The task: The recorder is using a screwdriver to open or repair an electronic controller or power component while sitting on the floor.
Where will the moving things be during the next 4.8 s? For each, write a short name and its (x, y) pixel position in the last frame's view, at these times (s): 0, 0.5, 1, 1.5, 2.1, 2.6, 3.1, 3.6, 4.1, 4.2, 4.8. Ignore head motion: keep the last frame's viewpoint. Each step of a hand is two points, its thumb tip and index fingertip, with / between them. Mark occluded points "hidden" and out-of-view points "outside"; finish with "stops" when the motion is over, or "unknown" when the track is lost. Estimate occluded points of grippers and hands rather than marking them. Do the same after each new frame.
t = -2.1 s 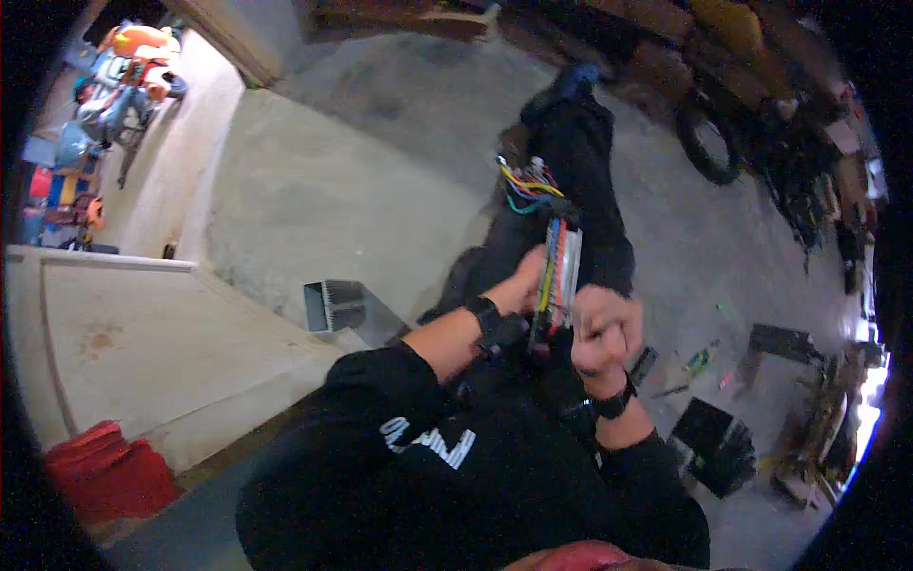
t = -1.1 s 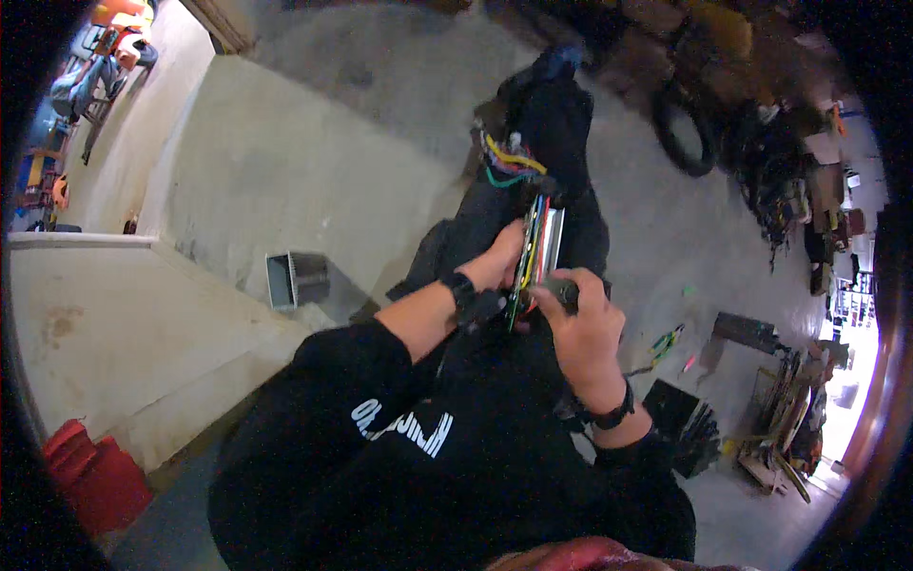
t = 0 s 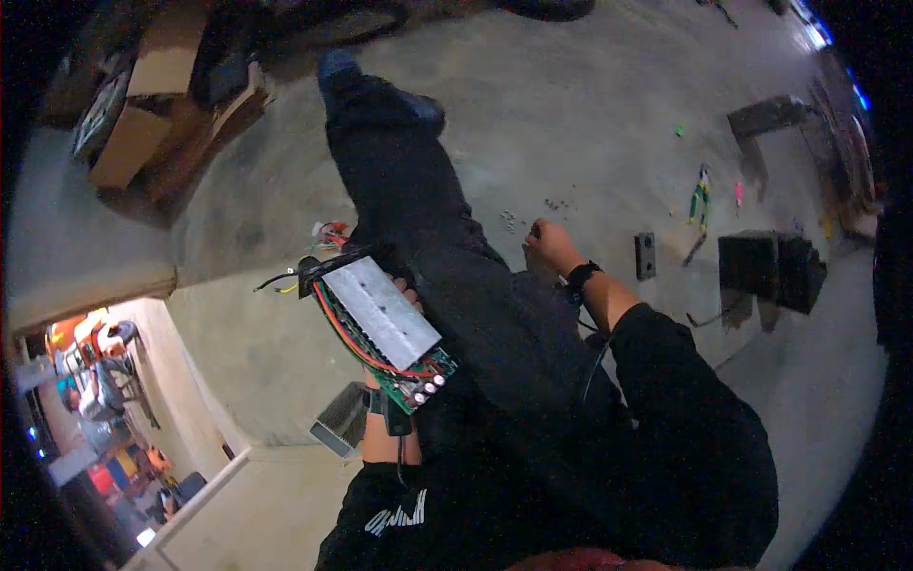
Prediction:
controller circuit board with heatsink and colored wires: (378, 325) (398, 327) (422, 294) (439, 285) (434, 301) (435, 290) (436, 283) (437, 290) (442, 289) (444, 294) (444, 286)
green-handled screwdriver: (564, 204) (532, 222) (596, 161) (475, 284) (482, 297) (496, 303) (501, 294) (465, 324) (484, 321) (477, 331) (517, 330)
left hand: (361, 303)/(384, 281) (381, 312)/(406, 287) (396, 269)/(427, 269) (410, 259)/(449, 266) (415, 266)/(452, 270) (411, 259)/(440, 269) (411, 257)/(441, 269) (414, 259)/(437, 272) stops
right hand: (528, 236)/(537, 231) (533, 223)/(537, 220) (583, 159)/(584, 162) (451, 248)/(450, 256) (450, 263)/(451, 269) (463, 253)/(463, 264) (476, 240)/(471, 248) (451, 326)/(449, 312) (460, 325)/(459, 312) (454, 336)/(452, 323) (467, 349)/(459, 346)

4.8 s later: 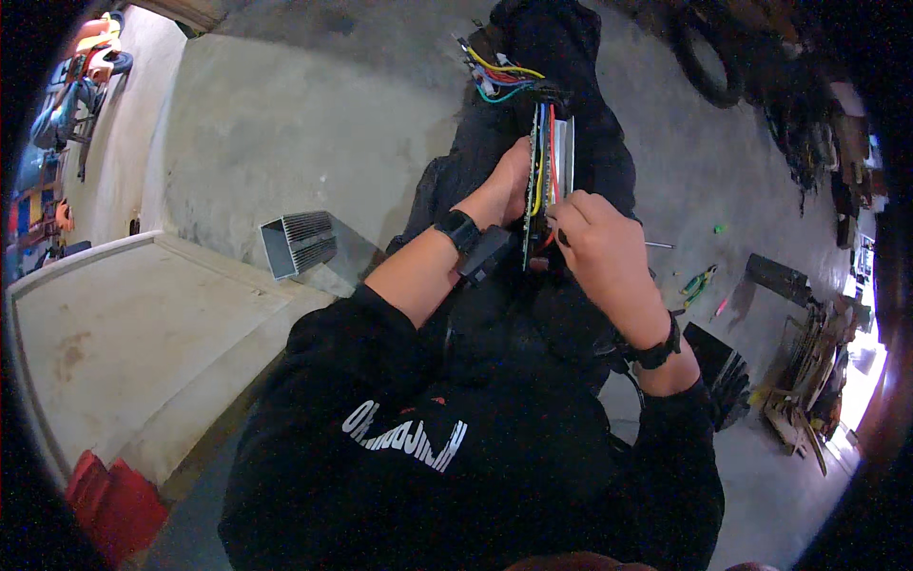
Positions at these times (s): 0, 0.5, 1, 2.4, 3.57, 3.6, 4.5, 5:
green-handled screwdriver: (628, 240) (629, 238) (622, 238) (738, 217) (603, 195) (602, 193) (577, 226) (579, 219)
right hand: (561, 229)/(561, 221) (559, 232)/(561, 224) (554, 227)/(557, 223) (714, 206)/(768, 152) (584, 202)/(609, 162) (583, 205)/(608, 164) (590, 231)/(578, 195) (597, 223)/(594, 187)

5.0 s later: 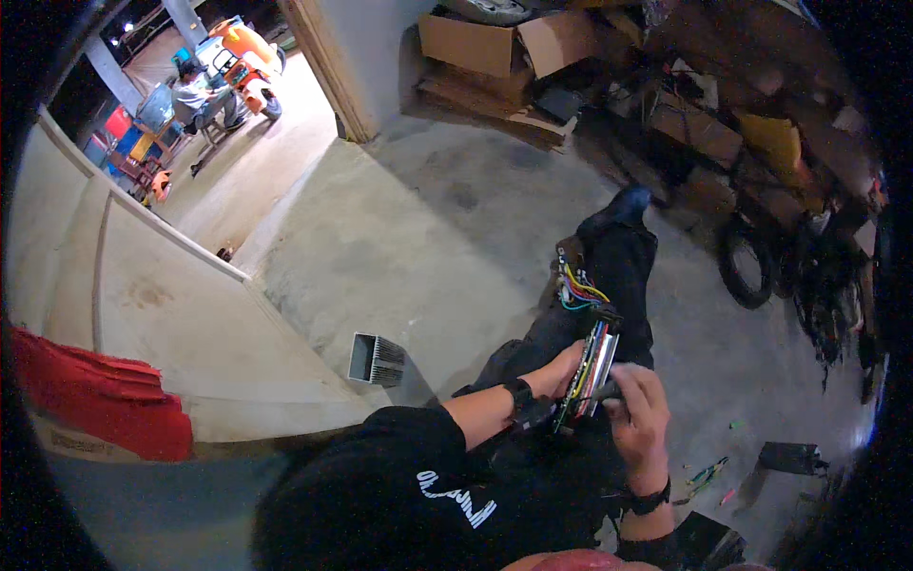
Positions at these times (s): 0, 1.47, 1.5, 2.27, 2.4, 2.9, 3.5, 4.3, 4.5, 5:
right hand: (617, 396)/(618, 370) (606, 405)/(616, 374) (605, 409)/(615, 377) (619, 406)/(621, 371) (619, 403)/(621, 368) (605, 398)/(615, 359) (612, 401)/(607, 370) (598, 411)/(594, 390) (593, 412)/(589, 389) (612, 409)/(615, 380)

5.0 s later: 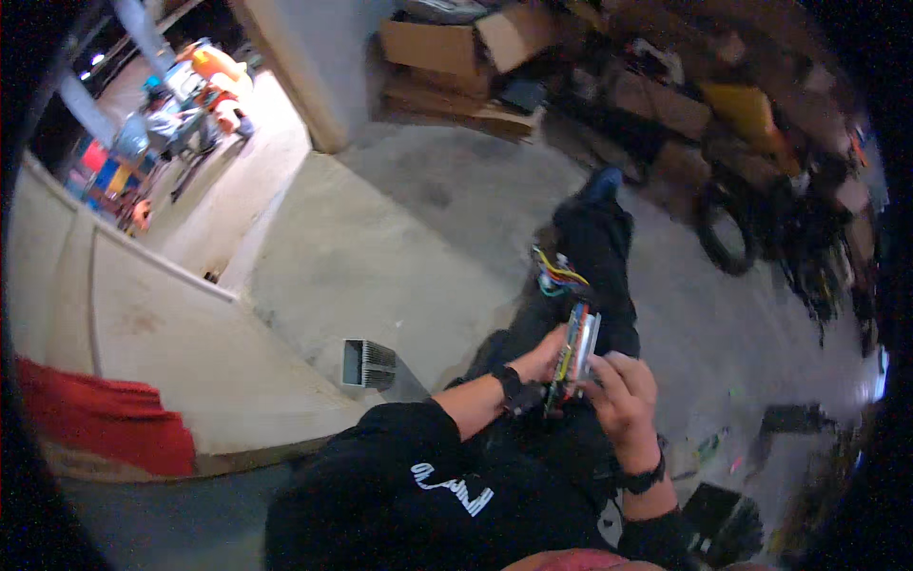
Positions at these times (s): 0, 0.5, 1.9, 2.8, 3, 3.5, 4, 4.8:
controller circuit board with heatsink and colored wires: (576, 351) (573, 348) (559, 351) (553, 352) (554, 352) (555, 353) (545, 353) (546, 351)
green-handled screwdriver: (589, 380) (587, 367) (619, 349) (622, 341) (625, 342) (649, 343) (645, 336) (635, 332)
right hand: (595, 385)/(594, 356) (586, 381)/(592, 346) (618, 359)/(640, 323) (622, 349)/(642, 315) (625, 349)/(647, 316) (654, 345)/(681, 316) (647, 339)/(669, 312) (634, 332)/(652, 309)

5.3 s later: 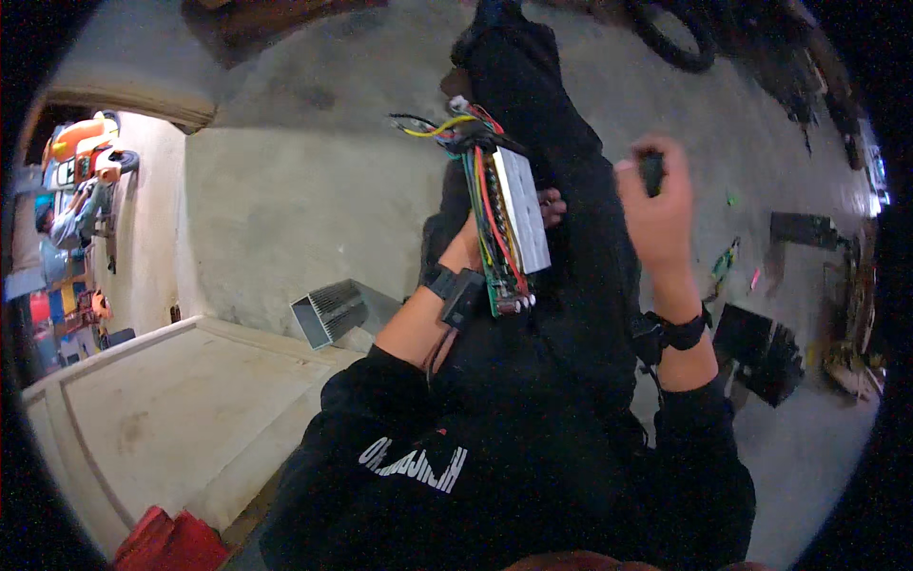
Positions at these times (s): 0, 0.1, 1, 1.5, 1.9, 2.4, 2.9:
controller circuit board with heatsink and colored wires: (506, 221) (510, 219) (514, 214) (516, 214) (517, 214) (522, 216) (528, 209)
green-handled screwdriver: (651, 171) (584, 184) (571, 184) (580, 199) (636, 203) (549, 264) (541, 267)
right hand: (612, 166)/(621, 150) (571, 185)/(583, 167) (566, 195)/(563, 186) (570, 203)/(574, 190) (609, 206)/(611, 194) (537, 270)/(534, 250) (551, 269)/(540, 253)

